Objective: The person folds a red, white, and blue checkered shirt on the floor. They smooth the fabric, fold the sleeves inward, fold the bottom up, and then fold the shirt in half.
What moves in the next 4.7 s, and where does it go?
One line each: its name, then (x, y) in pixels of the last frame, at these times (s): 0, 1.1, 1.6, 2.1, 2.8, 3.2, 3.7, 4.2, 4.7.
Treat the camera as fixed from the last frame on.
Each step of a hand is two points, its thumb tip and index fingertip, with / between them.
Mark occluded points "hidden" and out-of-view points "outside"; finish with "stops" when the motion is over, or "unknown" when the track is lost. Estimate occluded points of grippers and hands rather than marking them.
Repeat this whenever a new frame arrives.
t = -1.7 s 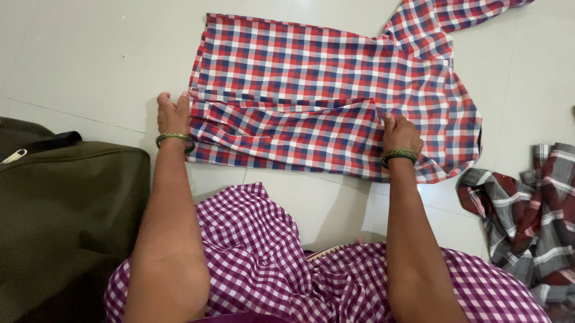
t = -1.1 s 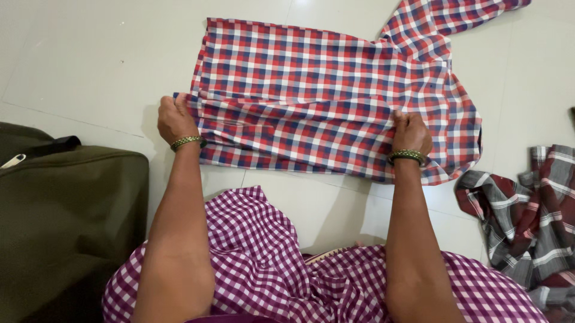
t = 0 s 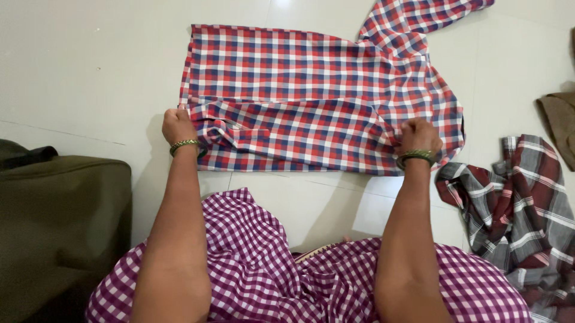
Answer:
red, white and blue checkered shirt: (322, 101) (326, 100) (321, 110) (332, 122) (334, 119) (334, 122) (332, 120) (330, 122) (322, 122)
left hand: (180, 107)/(181, 115) (289, 122)/(282, 104) (281, 146)/(265, 121) (202, 133)/(185, 130) (197, 149)/(188, 147) (188, 131)/(178, 133) (184, 133)/(183, 133) (226, 128)/(223, 131) (302, 156)/(294, 130)
right hand: (404, 126)/(404, 127) (323, 128)/(329, 117) (306, 148)/(323, 128) (309, 160)/(327, 140) (309, 162)/(327, 142) (310, 162)/(327, 142) (310, 162)/(327, 141) (311, 160)/(327, 140) (307, 156)/(316, 134)

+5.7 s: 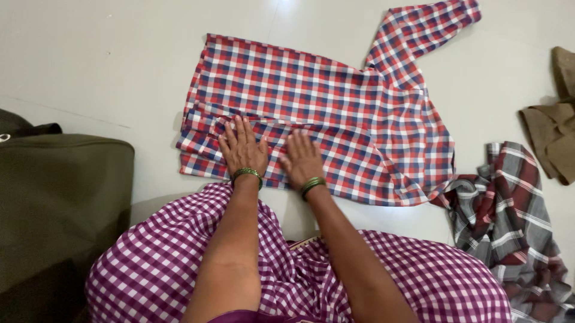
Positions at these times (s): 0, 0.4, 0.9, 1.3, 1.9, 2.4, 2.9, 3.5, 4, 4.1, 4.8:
red, white and blue checkered shirt: (319, 121) (320, 119) (323, 117) (322, 116) (320, 118) (319, 117) (322, 115) (323, 115) stops
left hand: (263, 136)/(245, 117) (263, 137)/(245, 117) (264, 135)/(245, 116) (265, 135)/(246, 116) (251, 131)/(229, 115) (306, 147)/(296, 121) (255, 121)/(233, 106) (224, 110)/(200, 93) (191, 131)/(181, 133) (191, 127)/(183, 126) (194, 124)/(184, 118)
right hand: (286, 154)/(294, 132) (359, 138)/(377, 126) (323, 144)/(333, 130) (303, 145)/(313, 125) (360, 141)/(379, 131) (305, 148)/(310, 126) stops

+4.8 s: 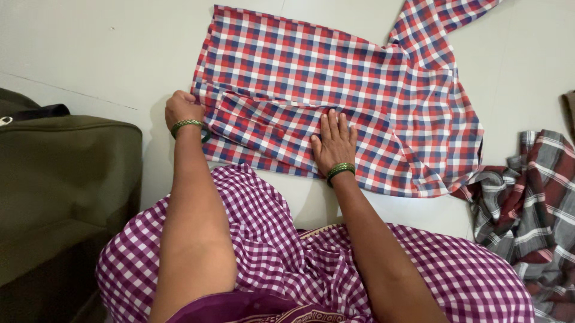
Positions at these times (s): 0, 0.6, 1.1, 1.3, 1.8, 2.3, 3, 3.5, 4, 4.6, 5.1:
red, white and blue checkered shirt: (339, 103) (338, 104) (337, 104) (337, 104) (334, 105) (328, 106) (326, 108) (330, 117) (337, 111) (336, 104) (340, 119)
left hand: (203, 107)/(193, 101) (198, 92)/(194, 90) (188, 93)/(191, 91) (190, 102)/(192, 100) (259, 102)/(232, 88) (260, 111)/(231, 96) (255, 114)/(227, 97) (253, 106)/(227, 91) (218, 28)/outside outside (216, 45)/(219, 43)
right hand: (314, 136)/(324, 115) (313, 137)/(323, 115) (312, 136)/(322, 116) (312, 136)/(322, 116) (313, 136)/(323, 116) (371, 129)/(388, 117) (375, 132)/(393, 121) (407, 134)/(414, 134) (446, 54)/(459, 51) (452, 30)/(460, 27) (482, 90)/(485, 87)

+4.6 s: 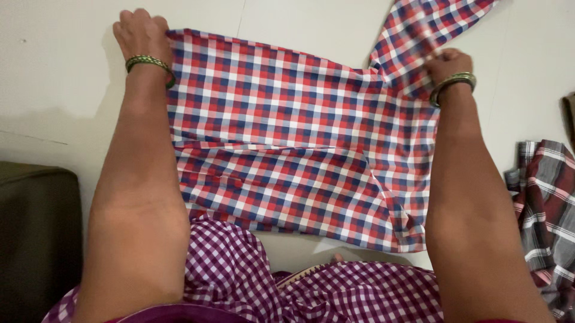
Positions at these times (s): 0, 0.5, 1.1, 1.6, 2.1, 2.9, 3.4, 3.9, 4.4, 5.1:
red, white and blue checkered shirt: (310, 142) (314, 162) (314, 195) (307, 191) (294, 171) (300, 205) (295, 189) (311, 214) (318, 226) (305, 215)
left hand: (159, 36)/(159, 33) (170, 91)/(172, 89) (170, 183)/(168, 179) (172, 178)/(174, 169) (222, 190)/(212, 182) (321, 253)/(308, 228) (311, 225)/(298, 213) (303, 223)/(299, 216) (328, 275)/(331, 238) (305, 225)/(300, 226)
right hand: (427, 60)/(435, 55) (461, 124)/(465, 121) (422, 234)/(423, 230) (420, 207)/(419, 206) (397, 151)/(406, 147) outside/(329, 320) (341, 224)/(343, 210) (331, 240)/(345, 188) (339, 227)/(336, 207) (335, 223)/(331, 201)

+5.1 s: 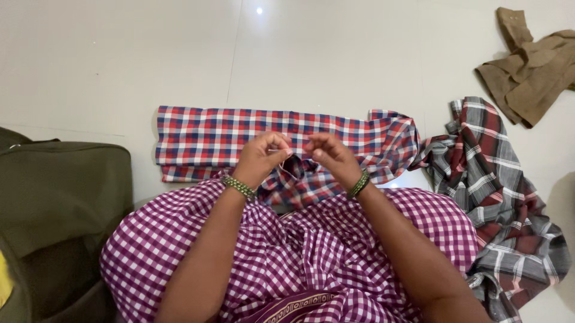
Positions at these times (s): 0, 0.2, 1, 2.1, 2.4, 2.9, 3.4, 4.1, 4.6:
left hand: (289, 151)/(285, 152) (275, 140)/(273, 141) (287, 154)/(278, 151) (184, 114)/(184, 97) (168, 116)/(166, 114) (172, 153)/(172, 142) (158, 113)/(140, 97) (161, 93)/(157, 86) (142, 94)/(134, 84)
right hand: (314, 151)/(310, 137) (314, 153)/(314, 140) (298, 149)/(296, 143) (318, 146)/(307, 117) (352, 142)/(348, 142) (393, 163)/(383, 164) (369, 117)/(367, 111) (266, 167)/(248, 158) (272, 156)/(275, 149)

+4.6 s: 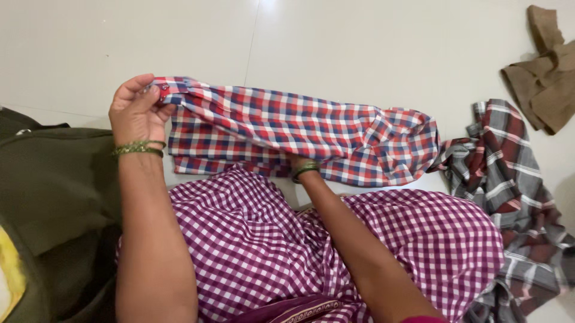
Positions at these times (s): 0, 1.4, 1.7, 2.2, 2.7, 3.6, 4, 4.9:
left hand: (159, 88)/(151, 78) (182, 136)/(183, 132) (195, 115)/(194, 113) (251, 146)/(233, 121) (243, 118)/(246, 112) (264, 103)/(268, 108) (189, 127)/(180, 121) (186, 110)/(178, 106)
right hand: (286, 152)/(289, 144) (304, 184)/(313, 176) (330, 193)/(326, 179) (376, 147)/(367, 141) (377, 114)/(373, 103) (380, 116)/(377, 107) (381, 123)/(390, 122) (370, 137)/(379, 131)

